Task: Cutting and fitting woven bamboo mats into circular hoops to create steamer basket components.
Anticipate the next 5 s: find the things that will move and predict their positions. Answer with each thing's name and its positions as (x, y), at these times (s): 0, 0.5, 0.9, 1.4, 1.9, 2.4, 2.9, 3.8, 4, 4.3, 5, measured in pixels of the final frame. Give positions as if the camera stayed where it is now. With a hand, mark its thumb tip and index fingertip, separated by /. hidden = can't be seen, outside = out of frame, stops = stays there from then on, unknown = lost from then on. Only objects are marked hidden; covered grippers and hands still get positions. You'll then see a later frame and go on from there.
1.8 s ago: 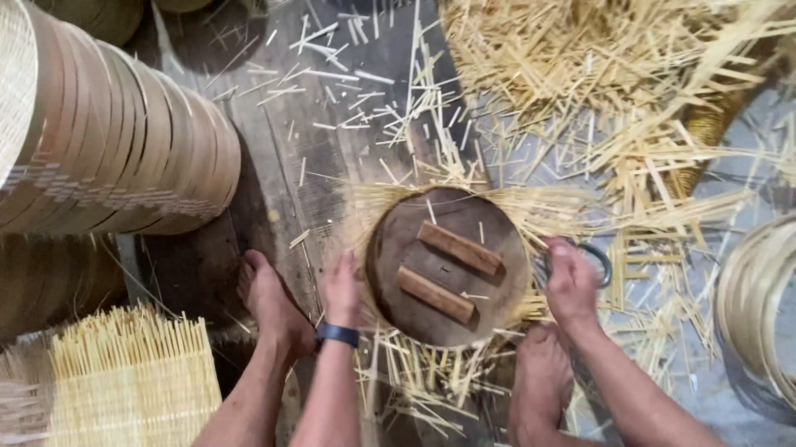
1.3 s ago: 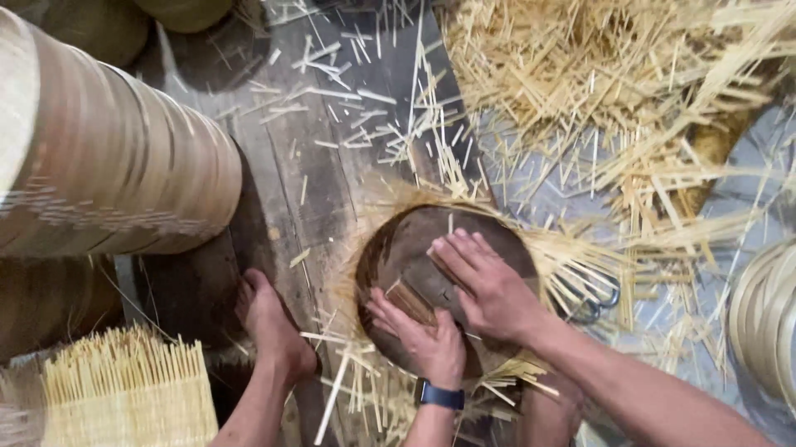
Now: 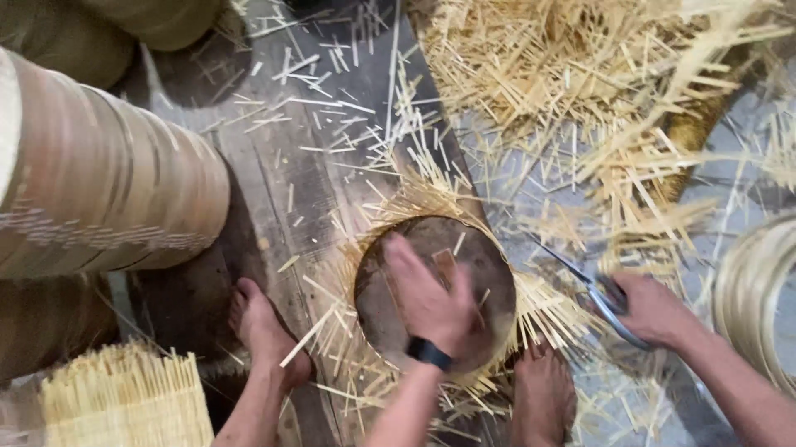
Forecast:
grey-handled scissors: (597, 293) (533, 250) (527, 235) (528, 228) (508, 227) (491, 228) (495, 222) (502, 230) (511, 230) (511, 233) (492, 241)
round wooden press disc with two handles: (435, 296) (429, 284) (428, 281) (430, 276) (429, 288) (420, 293) (425, 285) (420, 301) (418, 295) (422, 299) (425, 301)
round woven bamboo tray: (435, 296) (429, 284) (428, 281) (430, 276) (429, 288) (420, 293) (425, 285) (420, 301) (419, 295) (423, 299) (426, 301)
left hand: (454, 257)/(388, 236) (465, 305)/(436, 249) (450, 313)/(441, 252) (435, 321)/(458, 270) (428, 327)/(462, 288) (436, 250)/(368, 279) (457, 269)/(381, 261) (462, 316)/(411, 257) (450, 318)/(425, 257) (453, 319)/(429, 259) (441, 330)/(452, 281)
right hand: (587, 306)/(607, 291) (553, 261)/(566, 258) (552, 240)/(564, 236) (535, 244)/(557, 227) (522, 244)/(536, 228) (517, 246)/(525, 221) (512, 246)/(527, 232) (523, 235)/(523, 220) (530, 245)/(538, 229) (526, 246)/(538, 215) (512, 254)/(527, 234)

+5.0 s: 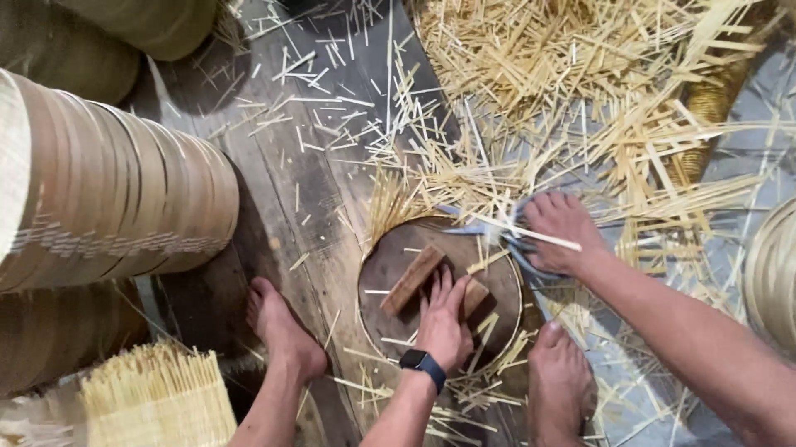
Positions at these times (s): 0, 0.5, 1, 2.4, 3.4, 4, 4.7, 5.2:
grey-handled scissors: (504, 231) (486, 213) (520, 205) (497, 220) (487, 221) (598, 243) (580, 152) (585, 254)
round wooden press disc with two handles: (439, 293) (437, 288) (429, 283) (427, 286) (431, 293) (430, 293) (422, 307) (444, 311)
round woven bamboo tray: (439, 293) (437, 288) (429, 283) (427, 286) (431, 293) (430, 293) (422, 307) (444, 311)
left hand: (456, 322)/(464, 272) (444, 329)/(467, 284) (433, 244)/(376, 283) (469, 276)/(391, 256) (469, 324)/(423, 253) (469, 325)/(437, 255) (383, 244)/(369, 228) (432, 220)/(426, 219)
right hand: (528, 243)/(543, 221) (525, 229)/(525, 202) (537, 228)/(562, 205) (529, 220)/(538, 212) (518, 228)/(521, 212) (605, 259)/(620, 265) (591, 178)/(603, 179) (510, 274)/(515, 266)

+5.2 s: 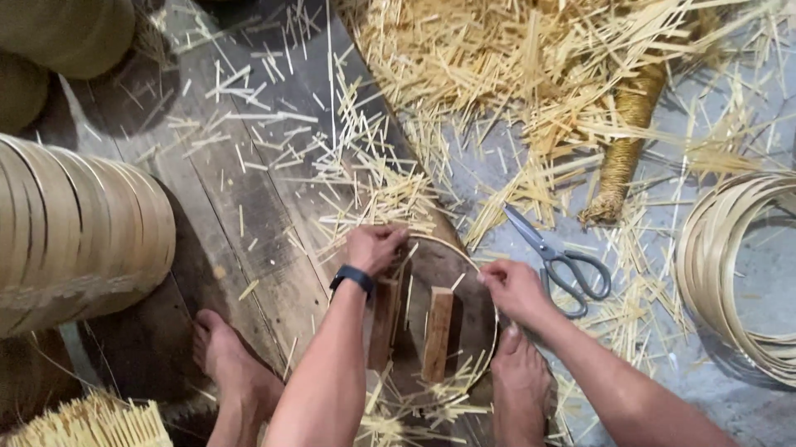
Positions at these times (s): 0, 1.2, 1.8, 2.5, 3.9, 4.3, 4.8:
grey-handled scissors: (553, 258) (553, 258) (553, 258) (560, 249) (477, 220) (522, 211) (538, 232)
round wooden press disc with two handles: (420, 323) (429, 300) (413, 264) (385, 269) (417, 299) (414, 305) (400, 285)
round woven bamboo tray: (420, 323) (429, 300) (413, 264) (385, 269) (417, 299) (414, 305) (390, 289)
left hand: (402, 231)/(396, 230) (348, 319)/(344, 322) (366, 348)/(368, 349) (329, 324)/(328, 325) (441, 284)/(375, 211) (331, 329)/(321, 337) (272, 340)/(300, 329)
right hand: (483, 279)/(488, 270) (499, 286)/(501, 286) (490, 289)/(482, 283) (569, 281)/(587, 248) (506, 223)/(517, 211) (521, 236)/(546, 225) (386, 327)/(409, 299)

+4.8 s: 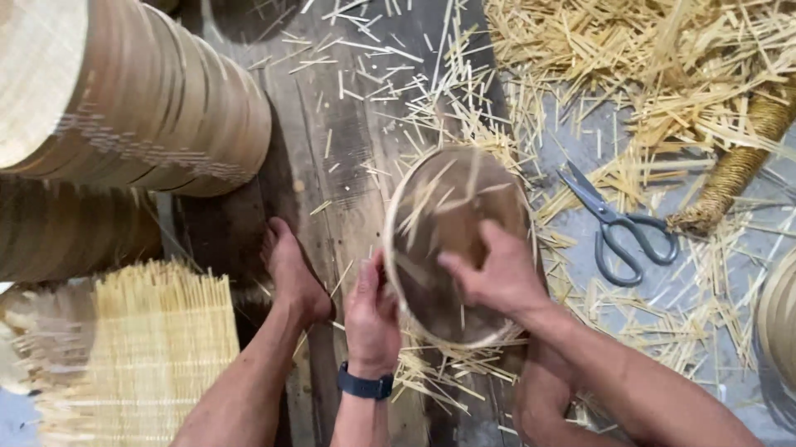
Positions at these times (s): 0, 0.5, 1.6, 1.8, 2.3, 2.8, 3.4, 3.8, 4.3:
round wooden press disc with two handles: (460, 246) (519, 247) hidden hidden hidden hidden hidden hidden hidden
round woven bamboo tray: (450, 246) (457, 225) (457, 226) (460, 230) (336, 94) (10, 65) (44, 66) stops
square woven bamboo mat: (159, 360) (159, 360) (159, 360) (159, 360) (159, 360) (159, 360) (159, 360) (131, 390) (7, 374)
left hand: (341, 256)/(360, 260) (282, 226)/(270, 233) (375, 282)/(382, 266) (393, 313)/(392, 273) (292, 236)/(276, 217) (264, 236)/(271, 238) (285, 235)/(272, 242) (265, 231)/(256, 241) (268, 234)/(267, 235)
right hand: (443, 273)/(467, 257) (540, 261)/(530, 246) (529, 324)/(532, 319) (531, 321)/(533, 317) (535, 313)/(537, 307) (545, 312)/(546, 307) (541, 309)/(543, 303) stops

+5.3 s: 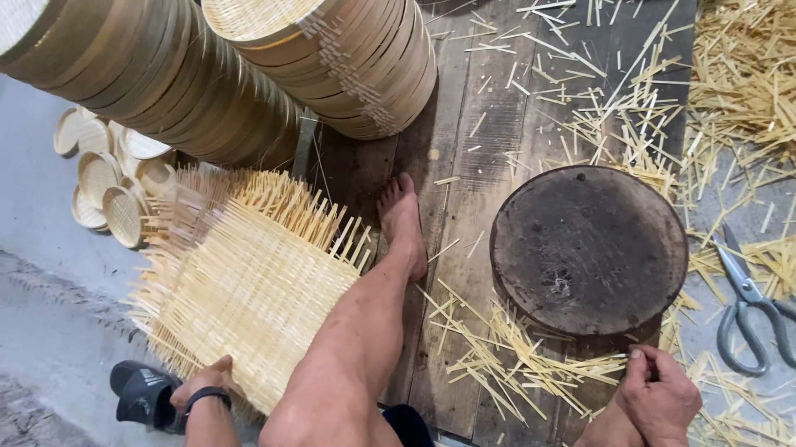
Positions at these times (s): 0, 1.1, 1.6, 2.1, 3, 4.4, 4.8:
square woven bamboo mat: (249, 304) (601, 256) stops
left hand: (252, 321)/(252, 321) (557, 340)/(599, 330) (524, 271)/(496, 239) (528, 268)/(523, 244) (525, 277)/(498, 244) (557, 344)/(593, 294) (569, 342)/(593, 293)
right hand: (635, 354)/(639, 355) (704, 310)/(686, 298) (700, 296)/(708, 287) outside (645, 304)/(689, 293) outside outside

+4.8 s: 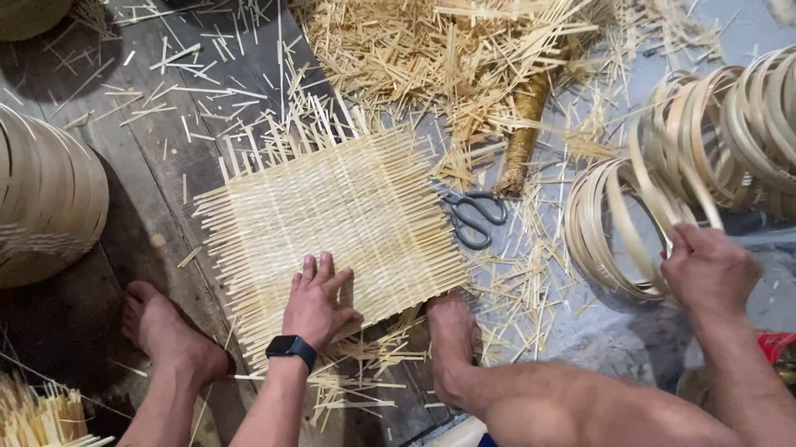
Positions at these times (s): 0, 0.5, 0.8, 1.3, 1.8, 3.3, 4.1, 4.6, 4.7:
thin bamboo hoop: (678, 174) (422, 148) (364, 219) (347, 158) (349, 230) (332, 248) (338, 240) (333, 239) (336, 247)
left hand: (359, 319)/(349, 265) (295, 218)/(327, 205) (243, 239)/(270, 237) (192, 257)/(187, 239) (189, 250)/(210, 285) (254, 279)/(246, 275) (259, 274)/(253, 272) stops
right hand: (675, 236)/(674, 232) (555, 193)/(534, 201) (474, 172)/(462, 150) (487, 125)/(453, 132) (472, 155)/(459, 193) (401, 214)/(402, 198) (404, 208)/(409, 198) (404, 207)/(407, 199) (405, 211)/(410, 204)

